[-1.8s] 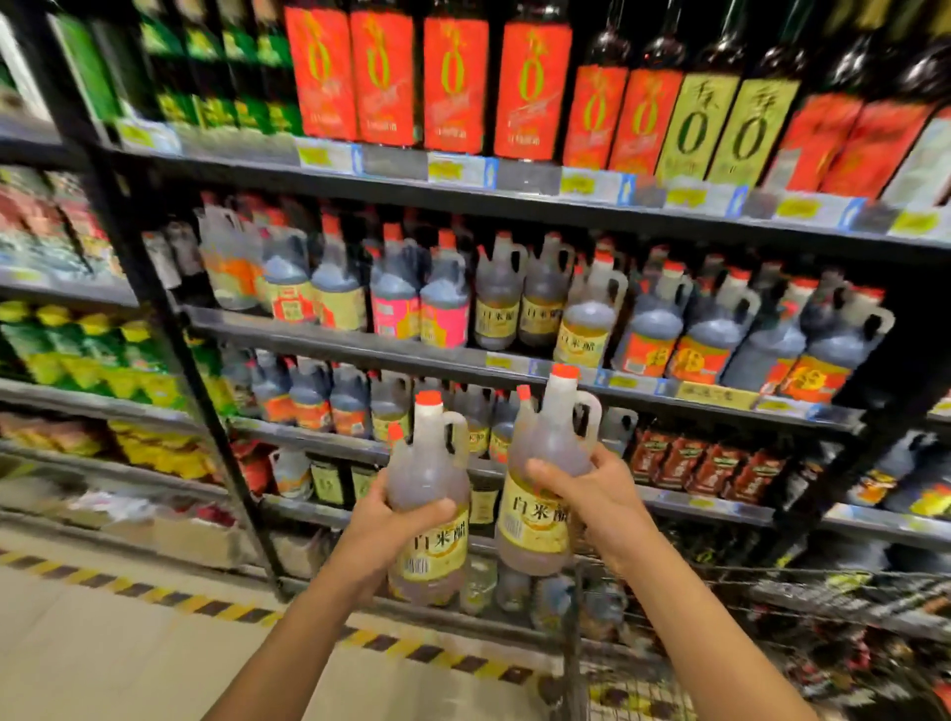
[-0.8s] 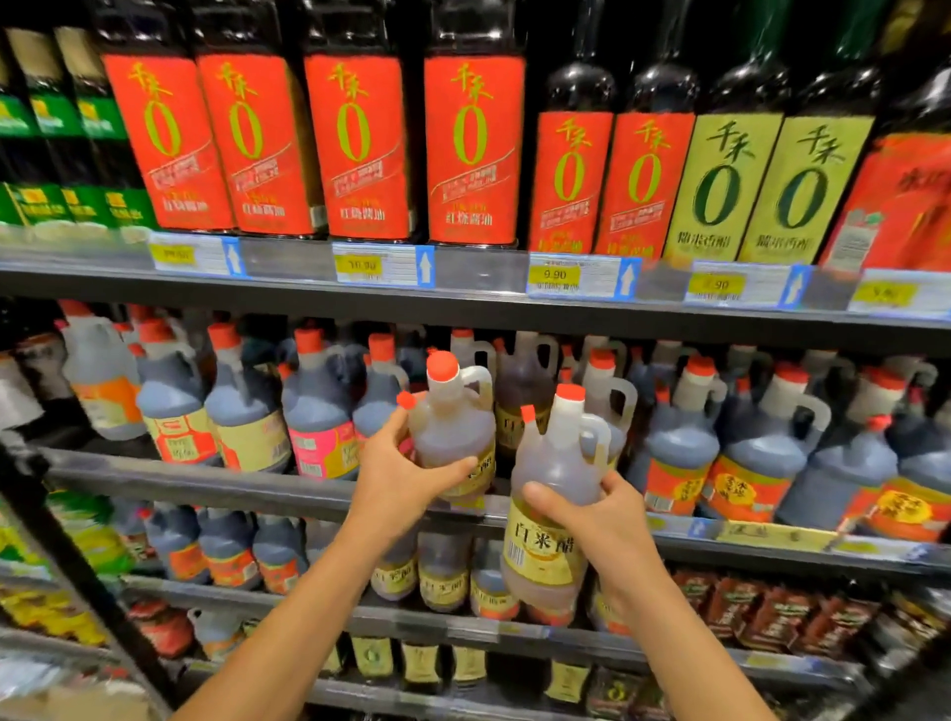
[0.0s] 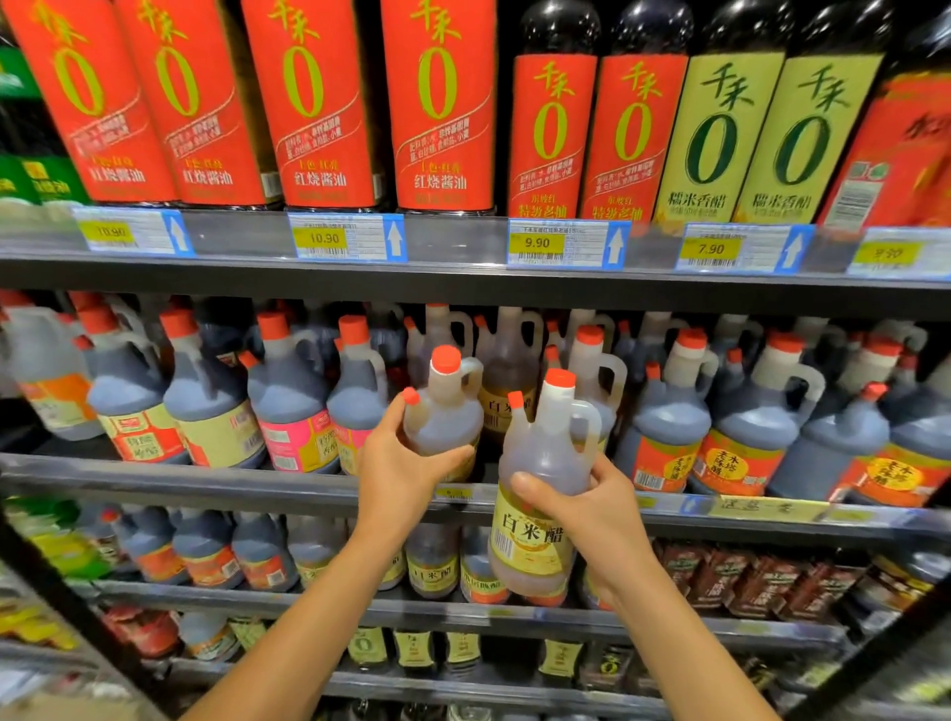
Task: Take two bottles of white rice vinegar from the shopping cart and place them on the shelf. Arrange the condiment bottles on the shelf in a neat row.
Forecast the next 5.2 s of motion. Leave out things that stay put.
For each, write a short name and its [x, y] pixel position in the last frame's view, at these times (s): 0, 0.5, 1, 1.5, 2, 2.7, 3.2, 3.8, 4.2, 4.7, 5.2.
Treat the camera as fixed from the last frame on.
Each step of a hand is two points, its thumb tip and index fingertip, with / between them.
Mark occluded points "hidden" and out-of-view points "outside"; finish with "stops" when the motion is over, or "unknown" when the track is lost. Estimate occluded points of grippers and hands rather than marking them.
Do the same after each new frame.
white rice vinegar jug with yellow label: [539, 491] [544, 492] [542, 504] [521, 446] [511, 410] [505, 401] [501, 411] stops
left hand: [473, 445]/[415, 392] [476, 432]/[417, 388] [453, 431]/[409, 397] [421, 503]/[410, 477] [405, 511]/[412, 481] [400, 504]/[415, 479] [399, 504]/[415, 479] [397, 508]/[414, 480] [399, 512]/[413, 476] [335, 532]/[345, 513] [115, 493]/[118, 464]
right hand: [515, 485]/[542, 449] [518, 491]/[550, 455] [513, 505]/[548, 463] [486, 451]/[545, 405] [464, 415]/[545, 381] [461, 391]/[542, 367] [458, 407]/[526, 380] [486, 425]/[553, 390] [506, 462]/[534, 421] [446, 531]/[462, 519] [211, 498]/[240, 462]

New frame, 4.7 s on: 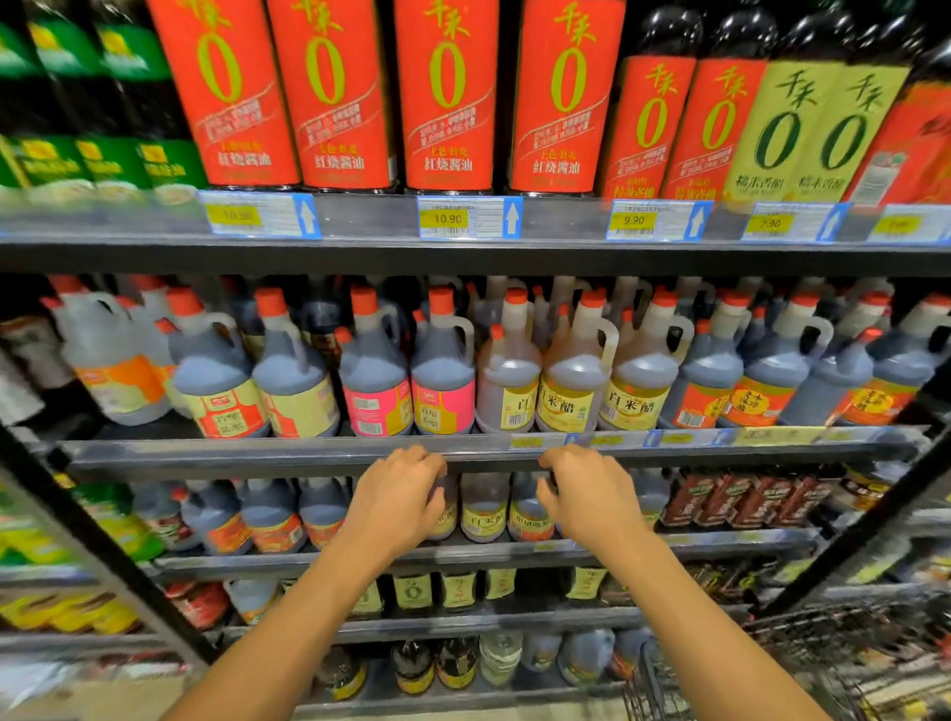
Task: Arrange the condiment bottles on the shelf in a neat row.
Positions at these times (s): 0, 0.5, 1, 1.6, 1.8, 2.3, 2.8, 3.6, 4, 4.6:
left hand: [442, 483]/[442, 467] [243, 464]/[233, 439] [224, 411]/[178, 379] [225, 406]/[184, 384] [220, 403]/[185, 380] [211, 427]/[188, 421] [382, 421]/[345, 384] [388, 412]/[337, 390] [388, 415]/[339, 392] [376, 427]/[344, 404]
right hand: [541, 473]/[546, 462] [343, 459]/[353, 428] [240, 396]/[309, 368] [246, 394]/[308, 360] [254, 393]/[317, 355] [293, 413]/[309, 392] [410, 397]/[473, 371] [419, 399]/[470, 382] [407, 401]/[472, 386] [430, 415]/[473, 391]

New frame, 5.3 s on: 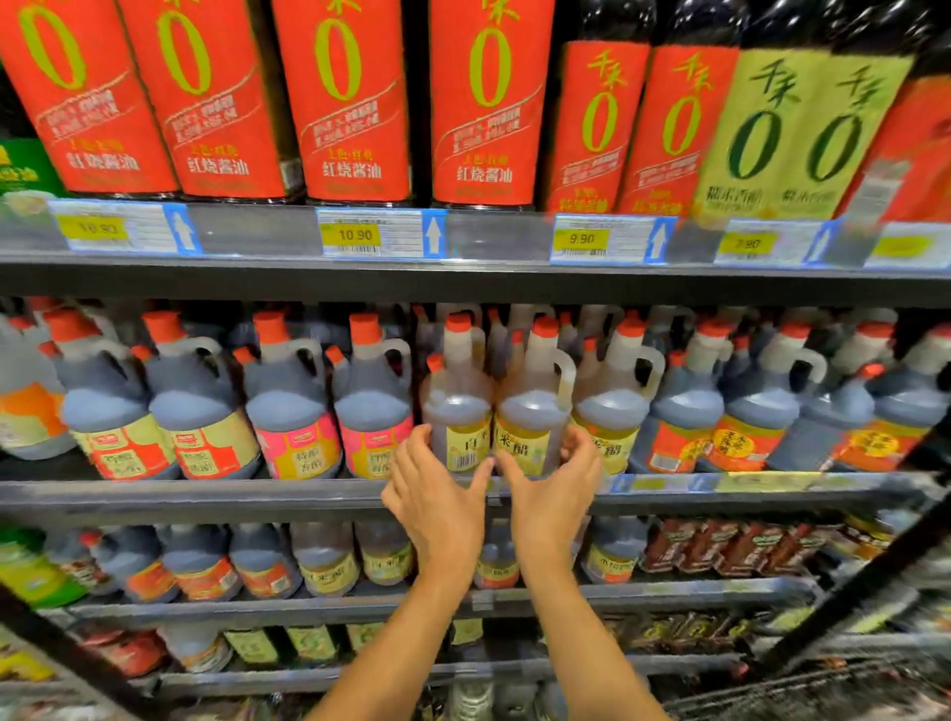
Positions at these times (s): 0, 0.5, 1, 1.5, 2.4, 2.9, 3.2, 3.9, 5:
left hand: [489, 454]/[428, 432] [487, 443]/[426, 430] [479, 448]/[422, 433] [467, 449]/[417, 430] [458, 466]/[426, 436] [512, 520]/[513, 503] [592, 487]/[581, 459] [619, 454]/[575, 423] [786, 464]/[723, 421]
right hand: [497, 446]/[564, 429] [502, 439]/[565, 425] [505, 447]/[563, 422] [509, 448]/[566, 418] [526, 454]/[566, 421] [618, 527]/[625, 508] [678, 493]/[685, 478] [671, 442]/[710, 426] [828, 440]/[857, 428]

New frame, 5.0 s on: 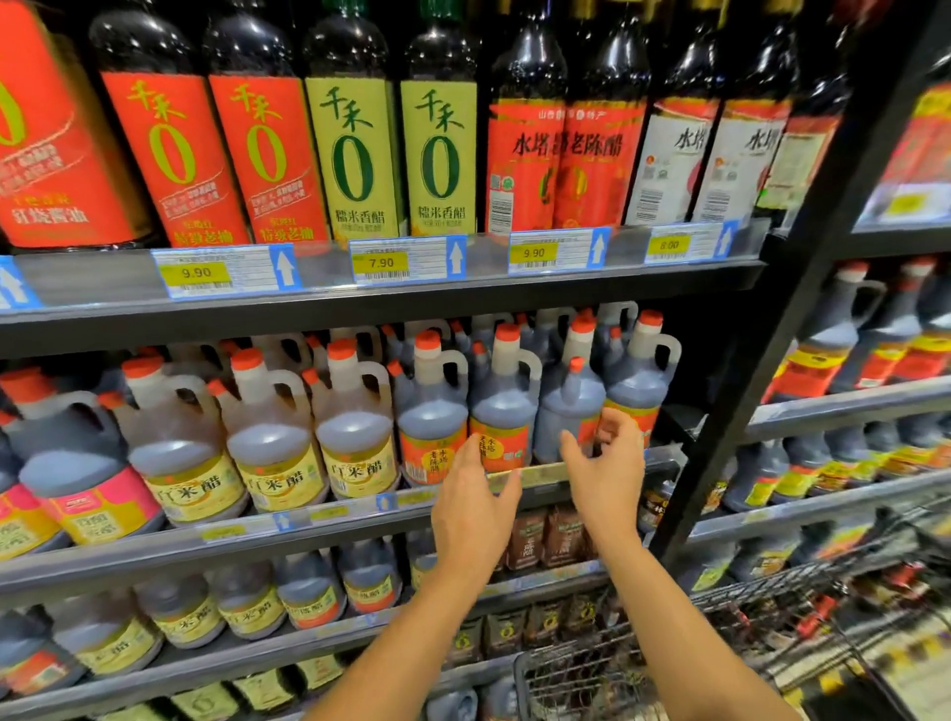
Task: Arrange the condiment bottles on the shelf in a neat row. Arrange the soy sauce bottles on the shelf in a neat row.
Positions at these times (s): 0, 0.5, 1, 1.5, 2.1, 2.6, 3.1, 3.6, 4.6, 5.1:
left hand: [517, 462]/[472, 426] [525, 461]/[470, 425] [525, 464]/[471, 430] [507, 449]/[480, 438] [557, 466]/[541, 448] [613, 447]/[545, 407] [603, 453]/[546, 408] [586, 468]/[568, 432] outside outside
right hand: [566, 432]/[591, 416] [556, 433]/[588, 409] [564, 432]/[597, 407] [561, 434]/[597, 405] [616, 420]/[653, 404] [608, 418]/[660, 390] [609, 420]/[662, 395] [622, 430]/[659, 401] outside outside

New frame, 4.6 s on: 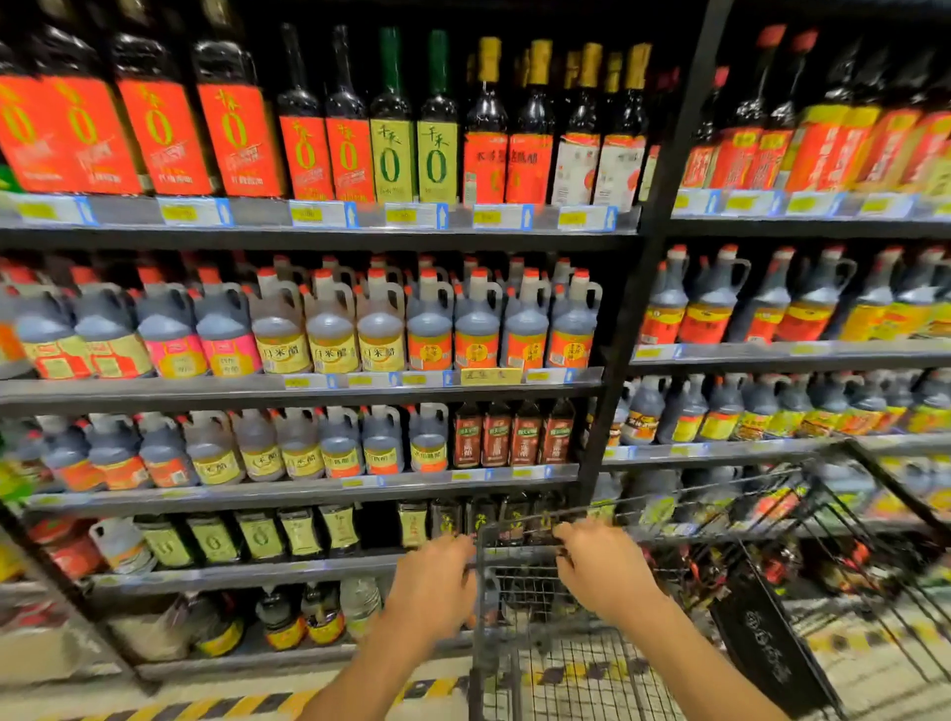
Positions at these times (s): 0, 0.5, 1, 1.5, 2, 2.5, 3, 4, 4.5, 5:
metal shopping cart: [691, 602] [691, 602] [692, 642] [719, 666] [789, 691] [890, 670] outside outside outside outside
left hand: [467, 560]/[468, 562] [620, 681]/[610, 675] outside outside outside outside outside outside outside outside/[946, 481]
right hand: [559, 545]/[557, 531] [706, 667]/[696, 650] outside outside outside outside outside outside outside outside

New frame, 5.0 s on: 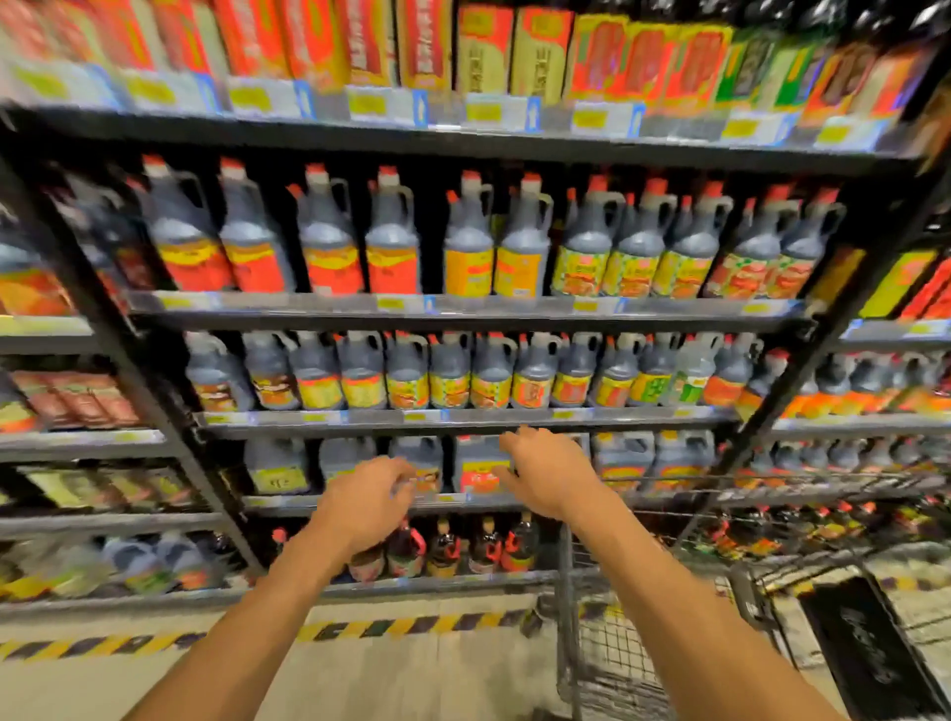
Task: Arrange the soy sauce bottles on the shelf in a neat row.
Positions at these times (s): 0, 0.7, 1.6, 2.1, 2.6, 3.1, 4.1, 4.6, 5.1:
left hand: [412, 477]/[416, 471] [176, 357]/[188, 353] [215, 265]/[147, 236] [194, 267]/[148, 234] [176, 270]/[161, 243] [309, 280]/[280, 235] [342, 265]/[297, 240] [368, 271]/[360, 262] [487, 276]/[437, 238]
right hand: [494, 461]/[504, 444] [234, 345]/[245, 332] [221, 259]/[291, 235] [227, 261]/[282, 246] [246, 270]/[275, 251] [354, 265]/[408, 241] [380, 261]/[417, 238] [403, 269]/[413, 254] [502, 265]/[549, 257]

